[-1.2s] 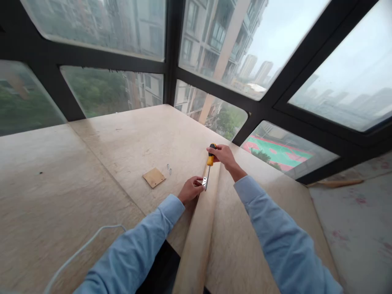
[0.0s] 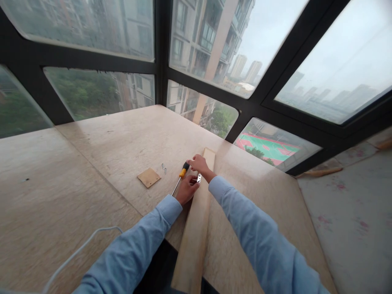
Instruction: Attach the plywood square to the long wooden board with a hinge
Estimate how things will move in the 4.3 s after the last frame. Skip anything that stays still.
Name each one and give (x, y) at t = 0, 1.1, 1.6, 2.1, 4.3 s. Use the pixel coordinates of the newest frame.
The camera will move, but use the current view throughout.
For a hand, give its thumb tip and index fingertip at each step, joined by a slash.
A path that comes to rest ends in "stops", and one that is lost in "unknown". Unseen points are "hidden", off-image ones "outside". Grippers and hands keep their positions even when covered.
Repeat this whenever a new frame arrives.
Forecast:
dark screw: hidden (202, 171) (165, 169) (164, 172) (164, 172)
right hand: (188, 161)/(191, 161) (205, 169)/(204, 173) (168, 168)/(167, 170) (173, 165)/(172, 166) (174, 168)/(174, 169)

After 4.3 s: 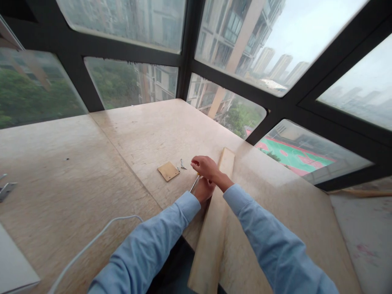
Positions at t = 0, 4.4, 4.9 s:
long wooden board: (214, 219) (166, 150) (143, 171)
right hand: (193, 165)/(192, 165) (246, 226)/(241, 221) (244, 225)/(240, 219)

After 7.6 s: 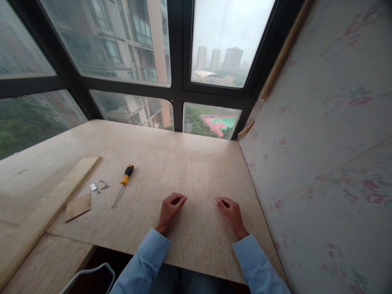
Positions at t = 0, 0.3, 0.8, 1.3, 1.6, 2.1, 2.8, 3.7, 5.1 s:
long wooden board: (46, 212) (46, 212) (46, 212) (46, 212) (46, 212) (46, 212) (46, 212) (28, 233) (217, 207)
left hand: (186, 198)/(186, 200) (185, 198)/(183, 202) (209, 279)/(216, 249) (198, 233)/(200, 236) (198, 231)/(200, 231) (197, 236)/(200, 232) (95, 208)/(96, 198) (46, 230)/(1, 229) (226, 229)/(204, 207)
right hand: (218, 200)/(215, 200) (219, 200)/(216, 199) (219, 199)/(218, 198) (220, 199)/(219, 198) (220, 199)/(218, 198) (219, 201)/(217, 200) (218, 205)/(218, 202) (217, 206)/(218, 203) (224, 208)/(222, 206)

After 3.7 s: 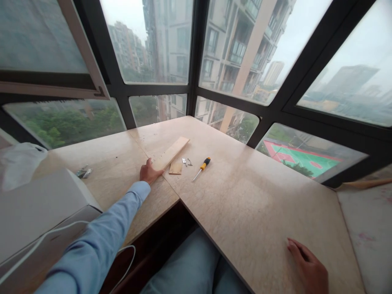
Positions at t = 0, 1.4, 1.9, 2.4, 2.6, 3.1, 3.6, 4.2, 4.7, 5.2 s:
long wooden board: (156, 167) (299, 244) outside (325, 291) (322, 290) (327, 291) (328, 266) stops
left hand: (163, 170)/(151, 158) (307, 274)/(278, 232) outside/(309, 261) outside/(313, 262) outside/(318, 265) outside/(320, 263) (257, 235)/(260, 235) (182, 177)/(181, 167) (180, 176)/(179, 162) (184, 165)/(183, 155)
right hand: (290, 244)/(287, 242) (316, 251)/(305, 247) (341, 270)/(330, 271) unknown

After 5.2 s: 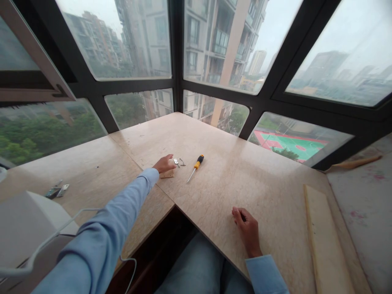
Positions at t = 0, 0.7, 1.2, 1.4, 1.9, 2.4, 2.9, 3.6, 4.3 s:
small metal hinge: (176, 161) (175, 161) (176, 162) (177, 162) (175, 161) (194, 166) (225, 173) (283, 224) (284, 237)
left hand: (176, 167)/(174, 156) (179, 166)/(176, 154) (179, 165)/(176, 153) (179, 166)/(176, 154) (178, 164)/(175, 153) (184, 152)/(180, 148) (223, 171)/(224, 169) (282, 217)/(281, 221) (288, 231)/(285, 237)
right hand: (234, 208)/(232, 214) (235, 207)/(233, 214) (234, 210)/(234, 217) (234, 210)/(234, 217) (234, 210)/(234, 217) (234, 209)/(233, 217) (246, 214)/(240, 220) (294, 225)/(282, 221) (289, 235)/(287, 236)

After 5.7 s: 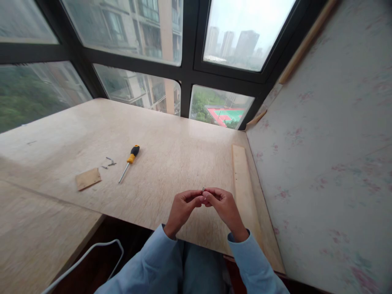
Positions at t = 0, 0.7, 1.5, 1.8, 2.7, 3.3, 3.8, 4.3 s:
small metal hinge: (203, 192) (191, 195) (226, 185) (230, 179) (233, 178) stops
left hand: (205, 197)/(204, 192) (192, 197)/(194, 192) (227, 183)/(227, 186) (231, 181)/(230, 182) (235, 178)/(232, 177) (233, 173)/(232, 171) (232, 175)/(231, 173) (233, 176)/(231, 176)
right hand: (203, 192)/(202, 190) (189, 201)/(191, 189) (224, 191)/(222, 178) (227, 186)/(225, 174) (235, 184)/(232, 175) (237, 179)/(233, 171) stops

